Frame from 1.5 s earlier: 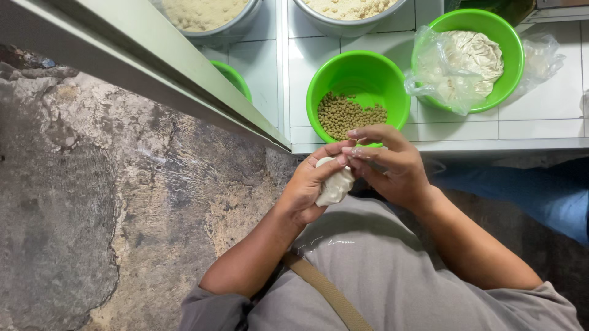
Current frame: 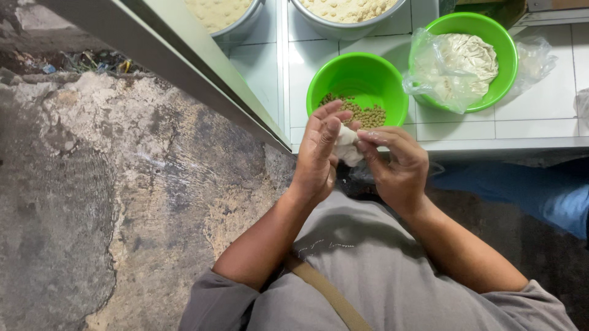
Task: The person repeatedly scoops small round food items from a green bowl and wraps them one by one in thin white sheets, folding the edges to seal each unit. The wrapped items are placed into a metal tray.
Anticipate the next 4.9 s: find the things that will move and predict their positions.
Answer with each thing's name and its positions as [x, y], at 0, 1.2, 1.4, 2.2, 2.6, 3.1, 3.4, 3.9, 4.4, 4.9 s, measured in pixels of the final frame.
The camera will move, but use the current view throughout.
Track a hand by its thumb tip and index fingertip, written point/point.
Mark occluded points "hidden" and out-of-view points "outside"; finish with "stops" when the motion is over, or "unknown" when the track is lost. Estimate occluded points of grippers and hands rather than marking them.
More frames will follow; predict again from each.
lump of white dough: [347, 147] [331, 179] [331, 176] [320, 176] [324, 177] [334, 179] [334, 181] [340, 183] [340, 184] [347, 189]
small white dough piece: hidden [359, 142] [354, 149] [331, 149] [336, 147] [345, 148] [344, 145] [357, 152] [358, 153] hidden
left hand: [329, 119]/[339, 107] [342, 149]/[353, 143] [342, 150]/[351, 144] [328, 149]/[334, 141] [332, 151]/[338, 139] [333, 144]/[335, 139] [332, 143]/[341, 138] [346, 151]/[354, 148] [349, 153]/[360, 136] [354, 164]/[369, 145]
right hand: [359, 145]/[360, 134] [366, 147]/[359, 139] [365, 149]/[359, 141] [353, 127]/[353, 121] [343, 148]/[343, 137] [349, 167]/[350, 155] [349, 178]/[349, 171] [355, 163]/[360, 151] [357, 165]/[358, 150] [395, 74]/[405, 42]

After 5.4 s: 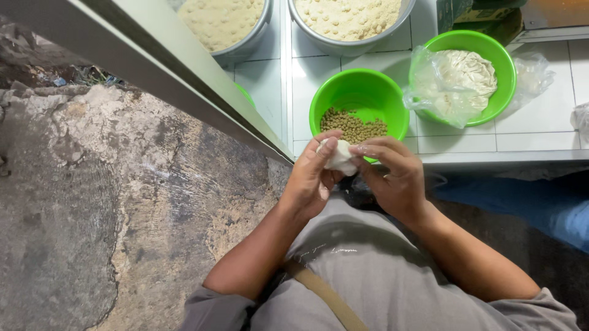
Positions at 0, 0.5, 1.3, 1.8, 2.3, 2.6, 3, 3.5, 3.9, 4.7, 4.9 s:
lump of white dough: [341, 158] [334, 186] [333, 185] [318, 188] [317, 187] [324, 190] [333, 193] [335, 196] [335, 198] [333, 158] [332, 176]
small white dough piece: hidden [350, 156] [357, 157] [342, 155] [328, 154] [338, 156] [347, 160] [349, 162] [366, 159] hidden hidden
left hand: [330, 141]/[339, 134] [342, 154]/[348, 150] [345, 158]/[353, 149] [331, 166]/[335, 155] [322, 158]/[330, 146] [331, 159]/[336, 150] [336, 157]/[341, 153] [342, 163]/[352, 151] [338, 165]/[357, 156] [318, 136]/[338, 135] [332, 150]/[348, 150]
right hand: [358, 163]/[356, 149] [355, 161]/[352, 153] [366, 160]/[361, 151] [354, 134]/[358, 129] [339, 136]/[340, 124] [338, 160]/[338, 151] [344, 169]/[350, 149] [350, 172]/[354, 157] [358, 151]/[360, 136] [355, 153]/[350, 143] [354, 160]/[355, 146]

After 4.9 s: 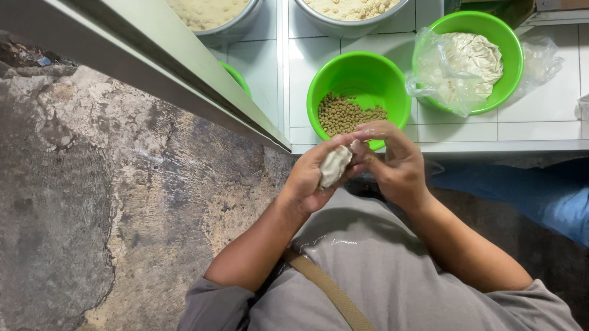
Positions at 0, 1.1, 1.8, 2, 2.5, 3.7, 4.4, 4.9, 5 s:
lump of white dough: [334, 166] [322, 169] [319, 172] [325, 174] [336, 181] [332, 171] [332, 173] stops
small white dough piece: [355, 144] [333, 142] [331, 147] [335, 148] [351, 149] hidden hidden hidden hidden
left hand: [335, 140]/[351, 140] [334, 146]/[340, 133] [324, 146]/[331, 135] [332, 150]/[339, 135] [339, 148]/[347, 146] [353, 165]/[363, 144] [338, 143]/[351, 143] [341, 153]/[347, 148] [342, 149]/[345, 148]
right hand: [358, 151]/[360, 136] [373, 107]/[369, 100] [346, 132]/[346, 120] [342, 155]/[341, 148] [348, 160]/[355, 148] [366, 124]/[351, 114] [352, 159]/[352, 141] [367, 151]/[366, 136] [368, 148]/[362, 140]

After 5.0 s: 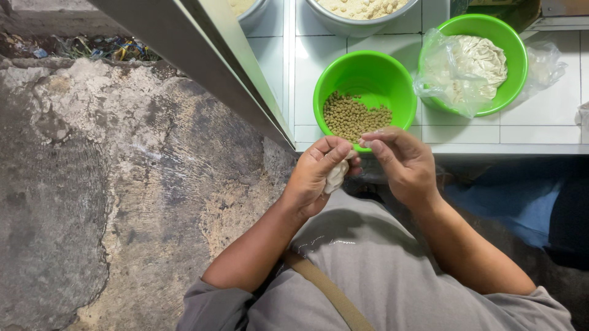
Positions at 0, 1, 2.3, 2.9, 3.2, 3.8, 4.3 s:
lump of white dough: [337, 175] [323, 171] [335, 176] [332, 170] [344, 182] [342, 184] [337, 176]
small white dough piece: [364, 143] hidden [350, 146] [339, 135] [360, 148] [357, 150] hidden
left hand: [345, 148]/[348, 146] [338, 153]/[343, 143] [343, 148]/[348, 141] [330, 135]/[338, 130] [349, 149]/[358, 141] [353, 154]/[361, 137] [357, 174]/[372, 151]
right hand: [372, 147]/[366, 138] [360, 131]/[362, 126] [350, 154]/[351, 142] [357, 159]/[345, 156] [359, 156]/[364, 145] [362, 164]/[363, 151] [375, 111]/[358, 107]

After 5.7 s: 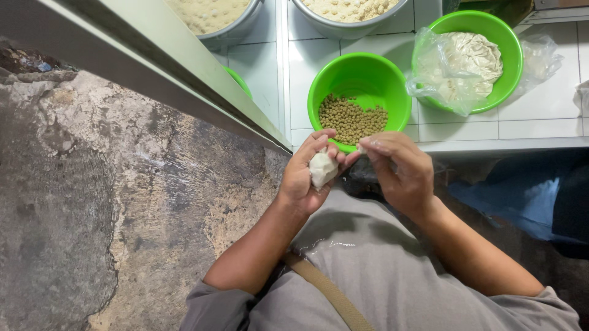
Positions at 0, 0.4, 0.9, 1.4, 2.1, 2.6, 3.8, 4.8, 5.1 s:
lump of white dough: [322, 169] [331, 174] [323, 175] [317, 176] [321, 176] [332, 183] [323, 173] [328, 170] [330, 174]
left hand: [324, 135]/[332, 129] [334, 153]/[346, 137] [337, 156]/[342, 143] [334, 161]/[336, 147] [329, 152]/[333, 139] [335, 151]/[343, 146] [339, 166]/[349, 146] [339, 148]/[343, 140] [336, 145]/[339, 146]
right hand: [369, 153]/[366, 145] [356, 167]/[353, 157] [381, 110]/[379, 105] [361, 130]/[361, 126] [337, 155]/[335, 146] [343, 163]/[346, 150] [353, 116]/[354, 110] [346, 155]/[349, 145] [363, 147]/[358, 138]

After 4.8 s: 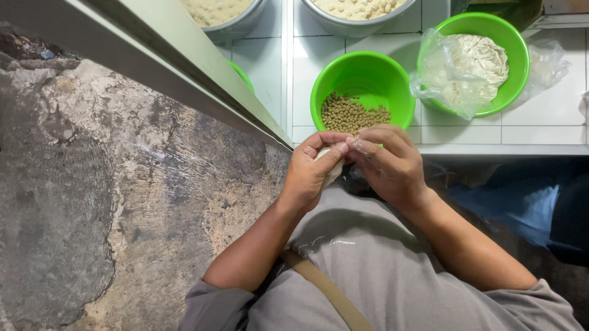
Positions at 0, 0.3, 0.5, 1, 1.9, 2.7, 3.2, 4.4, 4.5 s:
lump of white dough: [331, 167] [333, 171] [331, 173] [327, 172] [330, 175] [341, 183] [340, 184] [334, 166] [333, 171]
left hand: [343, 145]/[347, 138] [340, 142]/[343, 143] [341, 145]/[352, 138] [340, 153]/[348, 143] [338, 147]/[345, 136] [346, 151]/[362, 143] [346, 158]/[362, 143] [338, 142]/[351, 138] [343, 146]/[350, 138]
right hand: [351, 152]/[354, 142] [367, 145]/[363, 136] [366, 146]/[361, 135] [370, 120]/[371, 116] [348, 154]/[346, 146] [354, 160]/[358, 149] [364, 147]/[366, 139] [351, 150]/[350, 136] [352, 150]/[353, 140]

